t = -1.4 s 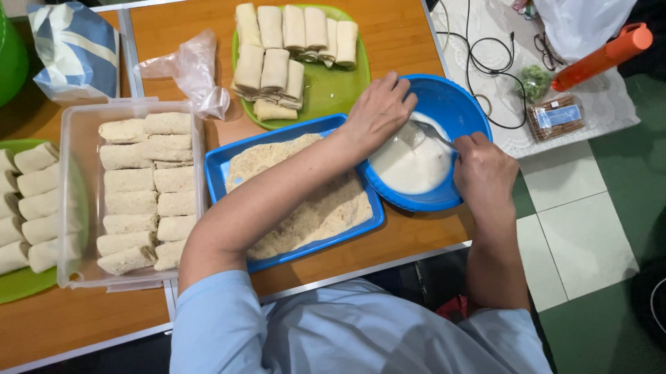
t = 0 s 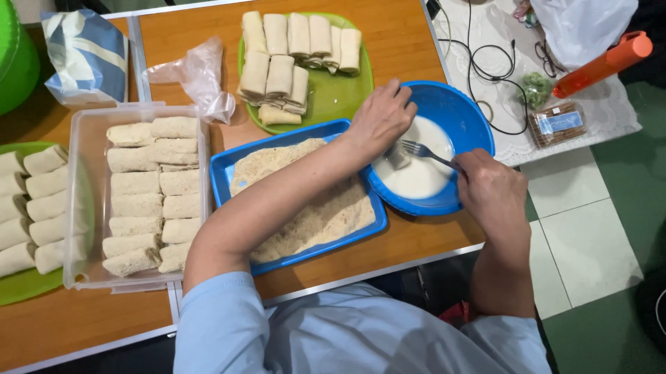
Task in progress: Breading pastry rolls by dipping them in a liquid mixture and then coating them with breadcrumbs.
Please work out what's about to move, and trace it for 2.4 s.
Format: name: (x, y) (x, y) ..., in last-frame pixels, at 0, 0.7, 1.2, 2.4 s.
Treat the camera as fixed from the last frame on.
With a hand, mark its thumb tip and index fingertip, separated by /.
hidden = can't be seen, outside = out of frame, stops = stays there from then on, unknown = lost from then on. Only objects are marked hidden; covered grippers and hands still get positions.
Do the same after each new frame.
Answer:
metal fork: (435, 157) (446, 150) (453, 155) (420, 170)
batter-coated metal utensil: (395, 154) (385, 161) (388, 158) (384, 163)
right hand: (463, 171)/(457, 163) (474, 165)/(471, 159) (473, 165)/(469, 161) (443, 178)/(434, 169)

